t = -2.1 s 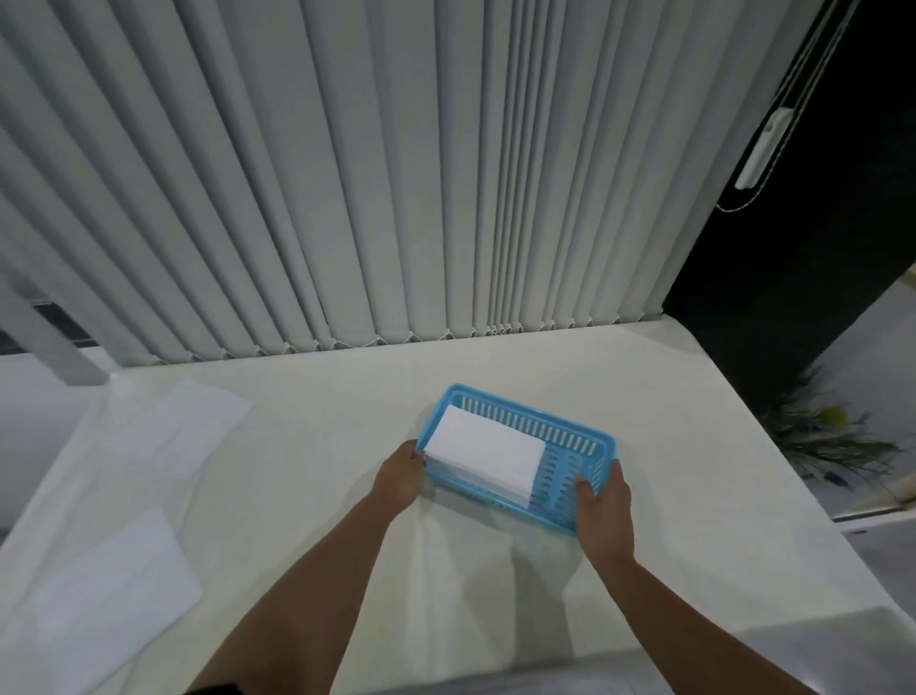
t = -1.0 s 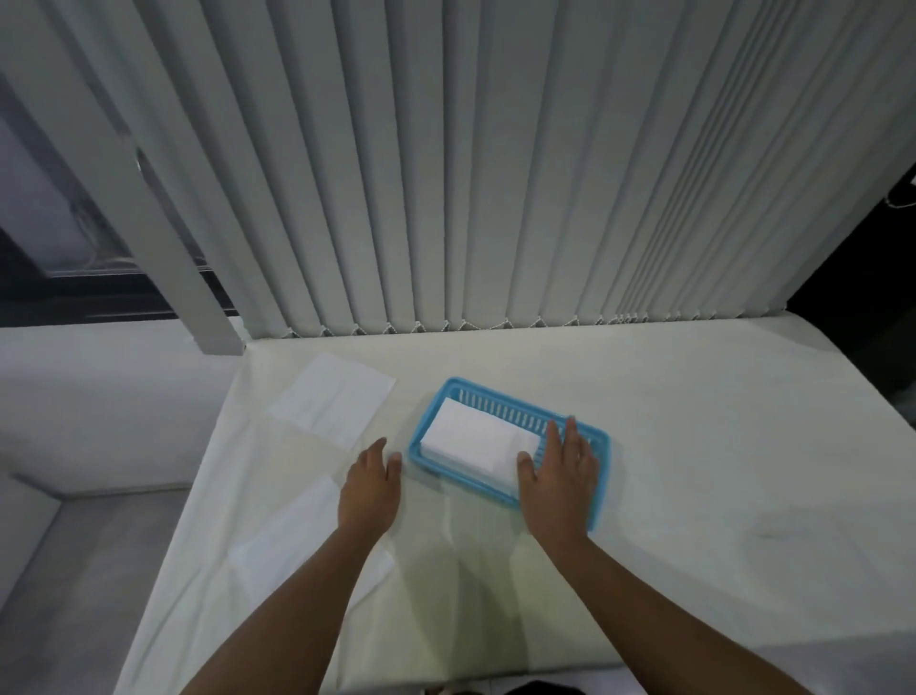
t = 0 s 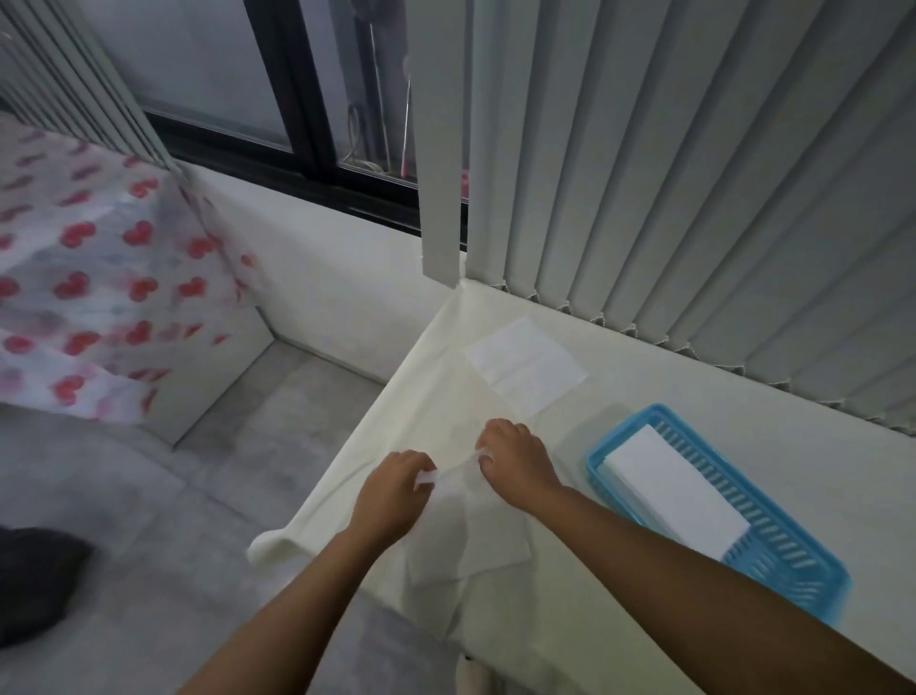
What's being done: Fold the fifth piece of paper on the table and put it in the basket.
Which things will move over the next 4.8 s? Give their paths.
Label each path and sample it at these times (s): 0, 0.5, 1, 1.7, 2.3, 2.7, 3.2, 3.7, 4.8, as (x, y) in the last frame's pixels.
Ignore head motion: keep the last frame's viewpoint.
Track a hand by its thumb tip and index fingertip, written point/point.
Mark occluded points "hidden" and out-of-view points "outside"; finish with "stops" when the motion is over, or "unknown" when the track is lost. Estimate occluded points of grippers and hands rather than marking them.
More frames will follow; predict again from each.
white paper sheet: (465, 519) (481, 532) (486, 533) (540, 447) (673, 453) (672, 492) (674, 492) (673, 492) (663, 497)
left hand: (428, 478)/(432, 470) (463, 530)/(461, 501) (457, 548)/(451, 527) (529, 446)/(530, 420) (621, 406)/(624, 415) (603, 424)/(622, 432) (596, 425)/(618, 432) (597, 426)/(620, 434) (676, 471)/(674, 432)
right hand: (485, 451)/(480, 442) (511, 532)/(493, 507) (515, 546)/(521, 494) (553, 468)/(545, 495) (714, 504)/(712, 517) (726, 542)/(720, 555) (731, 542)/(723, 552) (728, 541)/(725, 552) (687, 505)/(718, 484)

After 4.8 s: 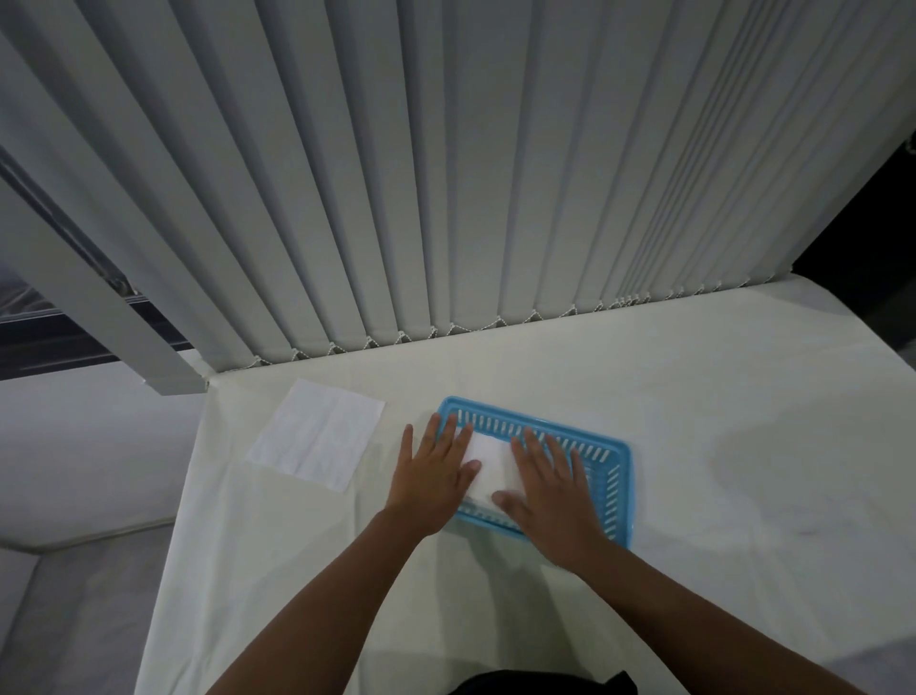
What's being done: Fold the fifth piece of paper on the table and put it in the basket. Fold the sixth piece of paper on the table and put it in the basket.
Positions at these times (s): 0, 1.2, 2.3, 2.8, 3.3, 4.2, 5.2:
white paper sheet: (316, 433) (326, 430) (333, 436) (348, 442) (350, 439) (432, 447) (525, 466)
left hand: (474, 460)/(465, 418) (299, 450)/(277, 433) (285, 413)/(292, 413) (319, 439)/(304, 431) (323, 448)/(323, 443) (398, 432)/(404, 421) (467, 454)/(470, 461)
right hand: (496, 483)/(517, 440) (380, 416)/(379, 387) (327, 381)/(318, 390) (381, 424)/(367, 424) (408, 419)/(399, 423) (495, 453)/(503, 473) (585, 476)/(589, 490)

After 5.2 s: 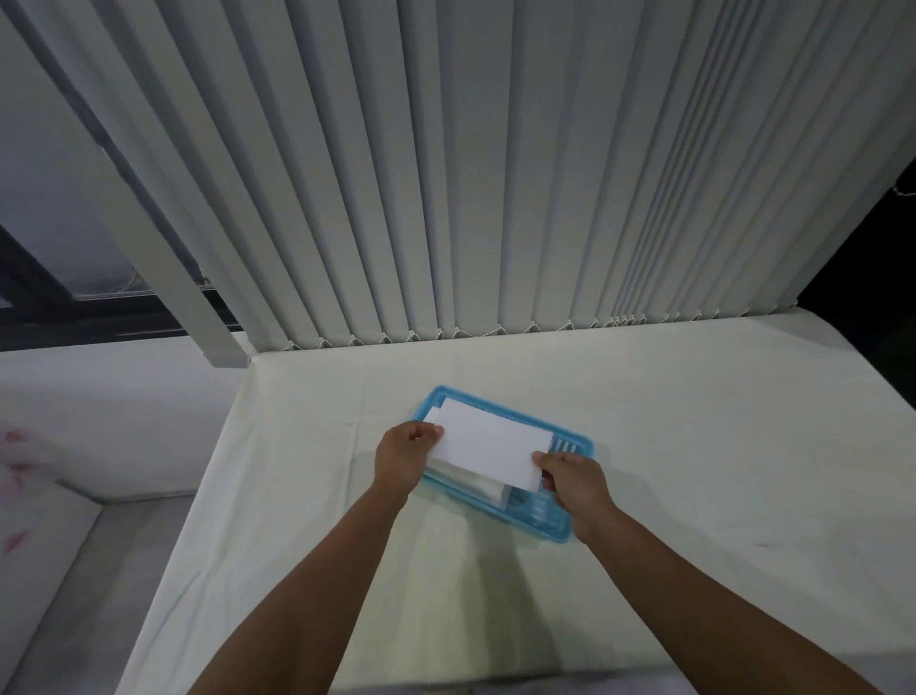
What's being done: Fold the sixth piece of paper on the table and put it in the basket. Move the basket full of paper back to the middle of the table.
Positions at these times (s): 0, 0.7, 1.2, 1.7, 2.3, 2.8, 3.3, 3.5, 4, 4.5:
blue plastic basket: (499, 463) (499, 463) (499, 463) (499, 463) (499, 463) (499, 463) (499, 463) (494, 460) (493, 461) (550, 422)
white paper sheet: (490, 444) (471, 446) (465, 446) (471, 450) (467, 449) (467, 449) (467, 449) (466, 451) (465, 453) (524, 415)
left hand: (438, 426)/(441, 434) (390, 425)/(417, 426) (389, 425)/(415, 424) (431, 415)/(442, 394) (456, 451)/(460, 406) (452, 446)/(461, 406) (428, 417)/(424, 386) (421, 409)/(413, 394) (414, 405)/(428, 414) (470, 364)/(482, 381)
right hand: (537, 455)/(537, 466) (515, 455)/(517, 463) (505, 453)/(507, 462) (498, 457)/(509, 464) (460, 468)/(497, 431) (461, 468)/(497, 431) (511, 466)/(545, 445) (563, 475)/(603, 472) (547, 474)/(584, 477) (616, 432)/(634, 435)

